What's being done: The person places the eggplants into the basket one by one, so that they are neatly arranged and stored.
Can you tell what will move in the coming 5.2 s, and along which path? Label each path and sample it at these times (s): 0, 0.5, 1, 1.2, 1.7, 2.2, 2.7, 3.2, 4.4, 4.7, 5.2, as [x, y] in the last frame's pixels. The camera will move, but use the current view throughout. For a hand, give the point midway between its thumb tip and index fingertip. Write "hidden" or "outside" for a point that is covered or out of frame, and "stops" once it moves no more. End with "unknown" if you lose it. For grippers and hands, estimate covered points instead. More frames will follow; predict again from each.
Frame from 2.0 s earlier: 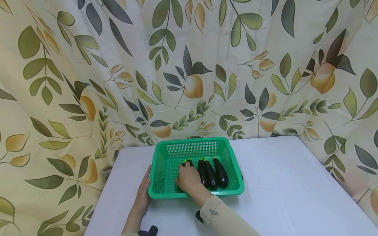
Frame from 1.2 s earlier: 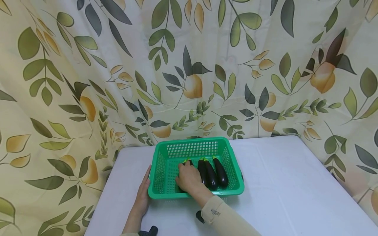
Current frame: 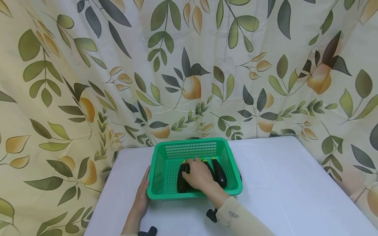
right hand: [190, 167] [199, 163] [203, 161] [207, 159] [225, 153] [239, 153] [246, 155] [245, 164] [241, 166] [244, 164] [246, 161]

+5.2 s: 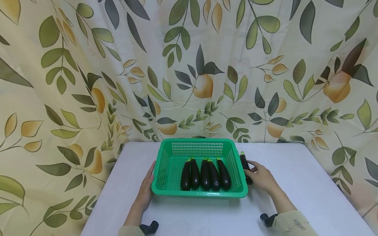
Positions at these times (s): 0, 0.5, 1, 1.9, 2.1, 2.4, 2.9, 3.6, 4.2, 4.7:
dark purple eggplant: [246, 168] [248, 166] [250, 162] [250, 157] [249, 156] [246, 155] [240, 155] [228, 157] [216, 157] [208, 159]
right hand: [253, 165] [255, 163] [257, 159] [256, 153] [255, 153] [252, 151] [247, 151] [235, 154] [223, 154] [215, 156]

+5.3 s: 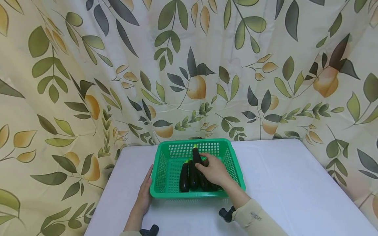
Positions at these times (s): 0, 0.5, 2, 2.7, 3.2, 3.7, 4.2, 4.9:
dark purple eggplant: [198, 163] [192, 166] [181, 172] [178, 175] [176, 176] stops
right hand: [204, 159] [198, 161] [187, 167] [184, 168] [179, 170] stops

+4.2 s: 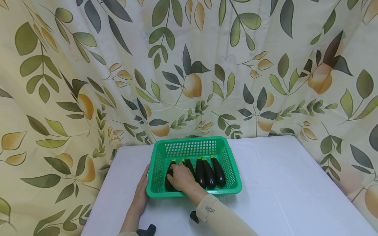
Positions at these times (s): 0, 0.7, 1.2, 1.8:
right hand: [176, 171] [176, 170] [179, 167] [185, 166]

